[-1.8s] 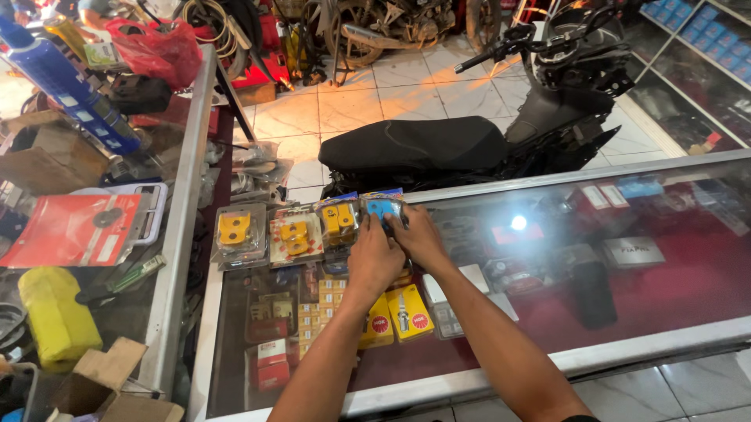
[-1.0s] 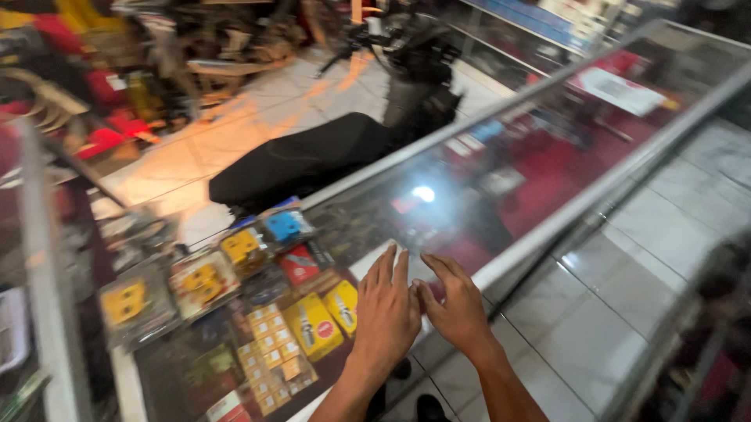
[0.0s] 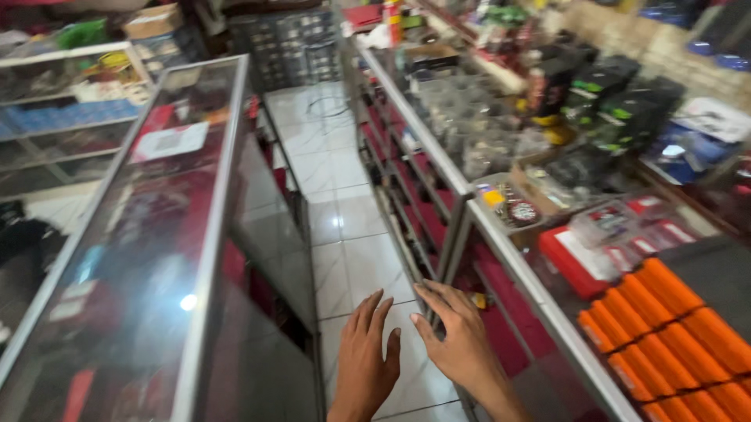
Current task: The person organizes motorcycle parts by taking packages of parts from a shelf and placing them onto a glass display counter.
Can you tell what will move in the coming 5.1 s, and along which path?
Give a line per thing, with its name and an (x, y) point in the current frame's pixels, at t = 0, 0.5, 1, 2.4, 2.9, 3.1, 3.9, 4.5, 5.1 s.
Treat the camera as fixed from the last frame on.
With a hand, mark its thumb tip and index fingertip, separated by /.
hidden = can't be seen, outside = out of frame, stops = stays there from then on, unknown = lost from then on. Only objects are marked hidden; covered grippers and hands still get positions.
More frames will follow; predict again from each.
grey blister pack with dark blue part: hidden outside outside outside outside outside outside outside (520, 290)
left hand: (396, 334)/(388, 300) (550, 319)/(562, 281) (737, 275)/outside outside outside outside outside outside (520, 306)/(512, 296)
right hand: (415, 317)/(419, 285) (574, 316)/(585, 283) outside outside outside outside outside outside (529, 320)/(537, 294)

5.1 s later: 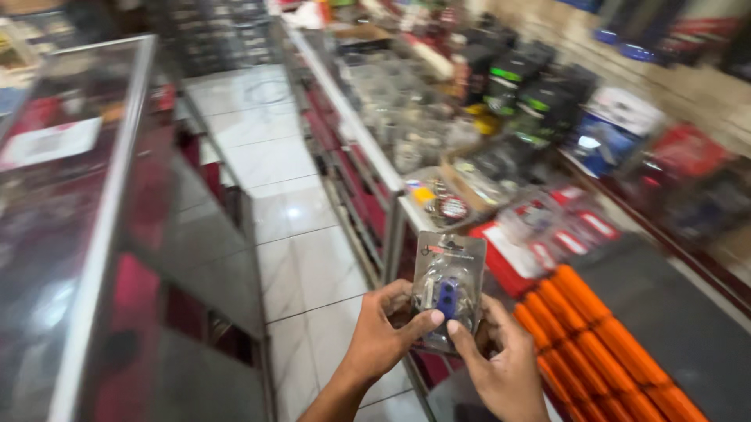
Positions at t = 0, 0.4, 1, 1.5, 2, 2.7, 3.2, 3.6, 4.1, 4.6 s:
grey blister pack with dark blue part: (448, 291) (255, 330) outside outside outside outside outside outside outside outside
left hand: (441, 314)/(434, 303) (267, 347)/(264, 343) outside outside outside outside outside outside outside (184, 358)/(160, 331)
right hand: (451, 326)/(460, 298) (287, 346)/(291, 314) outside/(78, 401) outside outside outside outside outside outside (187, 345)/(173, 313)

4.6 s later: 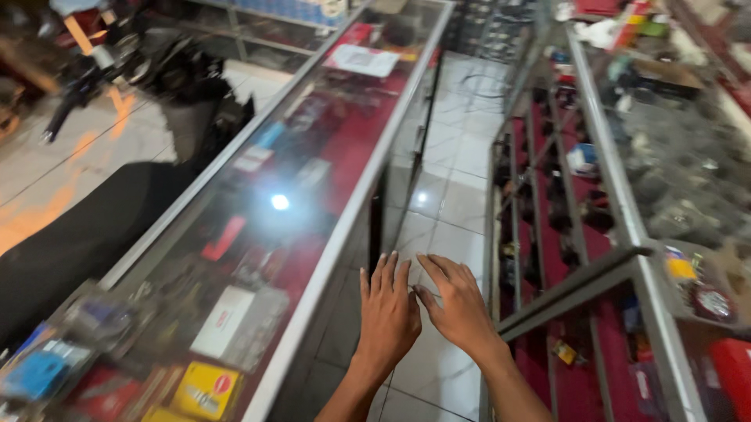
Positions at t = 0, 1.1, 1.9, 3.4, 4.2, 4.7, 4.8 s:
left hand: (407, 296)/(404, 263) outside outside outside outside outside outside
right hand: (418, 288)/(421, 255) outside outside outside outside outside outside

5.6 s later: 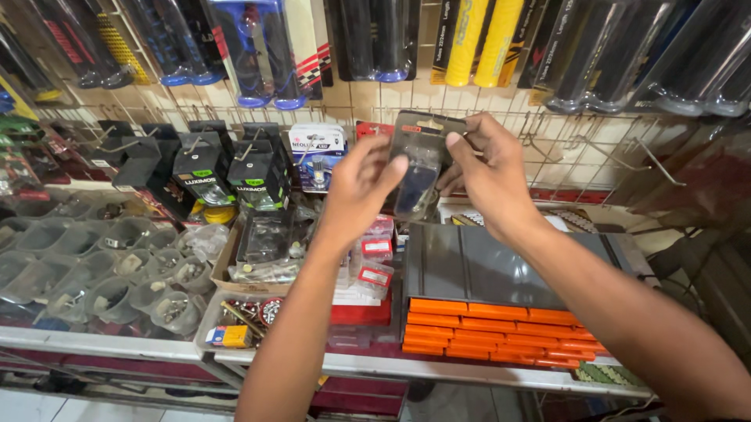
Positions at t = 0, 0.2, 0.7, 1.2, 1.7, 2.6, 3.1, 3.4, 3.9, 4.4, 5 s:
grey blister pack with dark blue part: (421, 166) (408, 187) (352, 256) (271, 389) outside hidden hidden hidden hidden hidden hidden
left hand: (402, 167)/(397, 146) (380, 254)/(378, 225) (351, 295)/(356, 285) (293, 416)/(294, 398) outside outside unknown
right hand: (449, 138)/(451, 138) (443, 152)/(441, 130) (375, 221)/(355, 183) (275, 343)/(254, 314) outside outside unknown

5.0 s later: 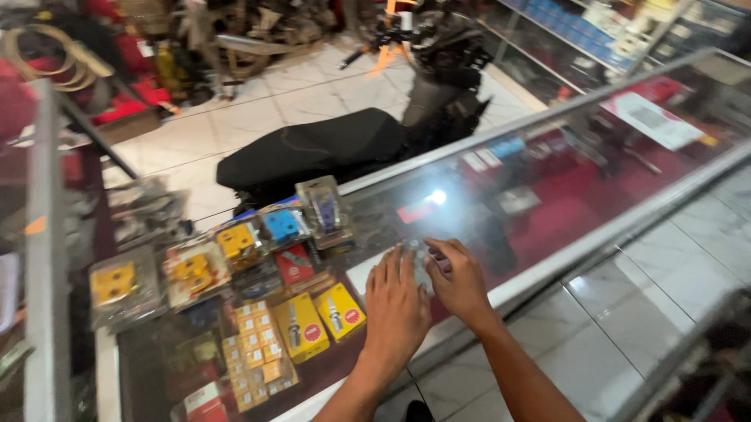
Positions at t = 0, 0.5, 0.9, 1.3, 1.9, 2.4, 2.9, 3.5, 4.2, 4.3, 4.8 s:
left hand: (420, 290)/(409, 251) (540, 347)/(556, 315) outside outside outside unknown
right hand: (428, 258)/(426, 238) (565, 344)/(574, 324) outside outside unknown

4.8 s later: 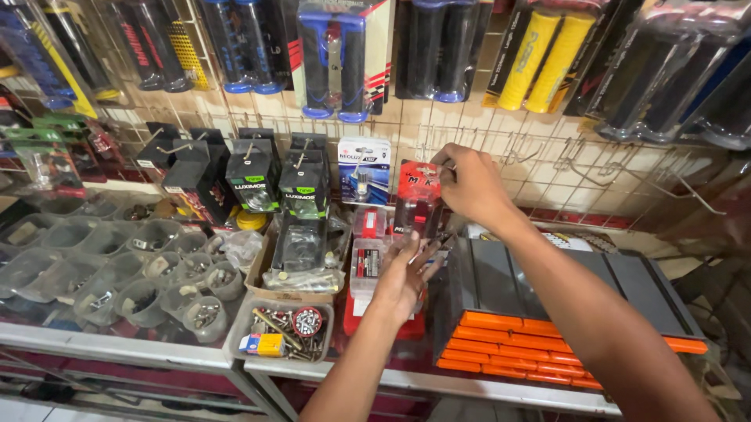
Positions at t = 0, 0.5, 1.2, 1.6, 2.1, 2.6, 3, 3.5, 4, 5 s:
red and black blister pack with red part: (418, 202) (416, 203) (385, 285) (337, 347) (252, 403) outside outside hidden hidden hidden
left hand: (413, 239)/(412, 238) (414, 258)/(408, 248) (379, 331)/(386, 336) (329, 402)/(340, 387) outside outside outside unknown
right hand: (446, 171)/(438, 162) (451, 170)/(443, 162) (421, 273)/(401, 246) (355, 356)/(351, 301) outside outside outside unknown

